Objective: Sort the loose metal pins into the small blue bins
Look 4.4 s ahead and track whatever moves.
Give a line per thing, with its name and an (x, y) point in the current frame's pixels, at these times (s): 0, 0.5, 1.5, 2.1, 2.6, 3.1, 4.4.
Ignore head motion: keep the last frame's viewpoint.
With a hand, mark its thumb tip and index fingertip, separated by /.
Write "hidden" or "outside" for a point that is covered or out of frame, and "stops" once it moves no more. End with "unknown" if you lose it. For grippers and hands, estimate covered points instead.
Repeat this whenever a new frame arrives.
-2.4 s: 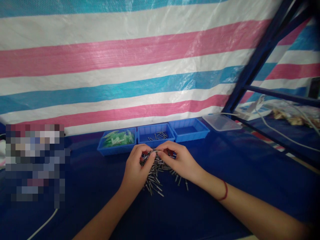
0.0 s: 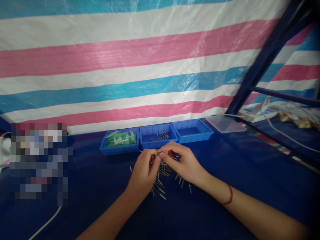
left hand: (159, 158)/(160, 157) (157, 156)/(157, 157) (166, 175)/(167, 174) (156, 156)/(158, 155) (157, 155)/(159, 155) (155, 154)/(156, 151) (163, 175)/(163, 175)
right hand: (162, 154)/(158, 156) (161, 156)/(159, 160) (167, 148)/(164, 150) (162, 154)/(159, 160) (159, 158)/(163, 167) (159, 158)/(159, 160) (163, 157)/(162, 159)

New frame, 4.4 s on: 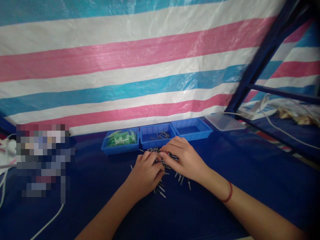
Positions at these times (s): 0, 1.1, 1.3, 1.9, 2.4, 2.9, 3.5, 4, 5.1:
metal pin: hidden hidden hidden hidden hidden hidden (161, 154) (163, 151) (163, 132)
left hand: (163, 172)/(163, 173) (161, 157)/(162, 158) (158, 155)/(159, 154) (156, 155)/(159, 154) (167, 173)/(169, 167) (171, 175)/(169, 171) (159, 152)/(163, 155) (163, 154)/(164, 152) (163, 158)/(164, 152)
right hand: (163, 155)/(162, 157) (165, 155)/(162, 154) (164, 154)/(163, 155) (173, 136)/(172, 135) (172, 145)/(171, 150) (170, 146)/(170, 152) (164, 164)/(161, 159) (165, 154)/(165, 153) (165, 139)/(164, 138)

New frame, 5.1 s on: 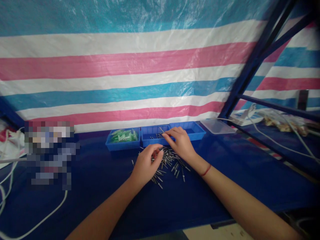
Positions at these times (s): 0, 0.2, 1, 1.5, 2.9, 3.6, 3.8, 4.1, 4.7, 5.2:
metal pin: hidden hidden hidden (160, 148) (165, 137) hidden hidden hidden hidden hidden
left hand: (162, 152)/(163, 147) (173, 168)/(174, 166) (169, 167)/(172, 166) (160, 152)/(159, 149) (161, 157)/(162, 155) (174, 170)/(176, 166) (174, 169)/(171, 169) (172, 166)/(169, 167) (171, 166)/(170, 165) (170, 167)/(171, 164)
right hand: (164, 136)/(163, 136) (169, 133)/(167, 132) (165, 150)/(160, 150) (162, 149)/(163, 148) (170, 139)/(166, 140) (168, 145)/(165, 148) (168, 145)/(165, 148) (167, 146)/(165, 150) (166, 148)/(164, 152) (165, 149)/(163, 152)

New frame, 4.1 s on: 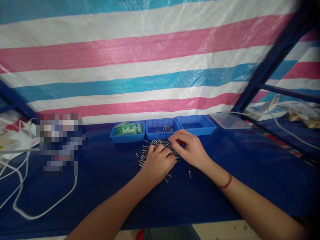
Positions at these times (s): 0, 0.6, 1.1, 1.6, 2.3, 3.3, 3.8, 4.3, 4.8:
left hand: (177, 161)/(174, 161) (175, 161)/(175, 159) (174, 161)/(175, 158) (174, 157)/(172, 159) (165, 145)/(166, 144) (164, 143)/(164, 143) (159, 147)/(163, 146) (170, 159)/(172, 154) (173, 157)/(174, 156)
right hand: (172, 141)/(169, 144) (171, 143)/(168, 146) (170, 143)/(168, 146) (172, 140)/(170, 143) (168, 143)/(167, 143) (169, 142)/(167, 145) (166, 125)/(165, 125) (174, 136)/(172, 140) (174, 138)/(173, 143)

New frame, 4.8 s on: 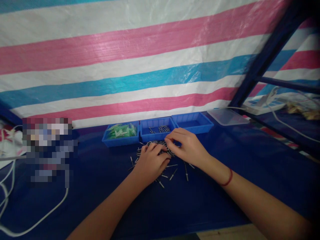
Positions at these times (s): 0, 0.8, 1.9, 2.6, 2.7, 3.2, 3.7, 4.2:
metal pin: hidden hidden (160, 141) (159, 144) (160, 144) (156, 129) hidden hidden
left hand: (169, 160)/(170, 159) (172, 163)/(171, 157) (159, 145)/(161, 141) (160, 148)/(161, 147) (160, 147)/(159, 147) (149, 140)/(147, 136) (157, 162)/(156, 165) (161, 171)/(161, 171)
right hand: (169, 141)/(168, 146) (165, 144)/(164, 149) (163, 143)/(161, 144) (163, 145)/(161, 145) (164, 144)/(161, 144) (161, 132)/(158, 133) (168, 140)/(167, 143) (164, 149)/(164, 154)

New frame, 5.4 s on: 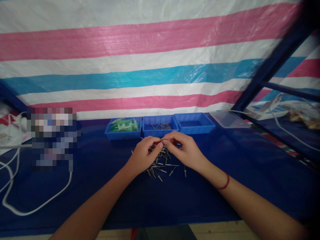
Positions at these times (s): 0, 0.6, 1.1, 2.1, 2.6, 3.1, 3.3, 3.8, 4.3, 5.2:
metal pin: hidden hidden hidden hidden hidden (158, 147) (159, 144) (160, 142) (160, 140) hidden
left hand: (162, 145)/(163, 144) (159, 142)/(158, 143) (162, 148)/(165, 146) (152, 176)/(155, 170) (155, 168)/(155, 170) (156, 148)/(157, 152) (160, 146)/(160, 149) (162, 146)/(162, 147) (159, 144)/(159, 141) (163, 157)/(166, 158)
right hand: (166, 143)/(163, 143) (165, 143)/(160, 143) (170, 129)/(169, 124) (168, 139)/(164, 136) (167, 141)/(163, 140) (161, 146)/(160, 146) (161, 146)/(161, 147) (162, 144)/(161, 144) (164, 142)/(160, 143) (170, 138)/(168, 141)

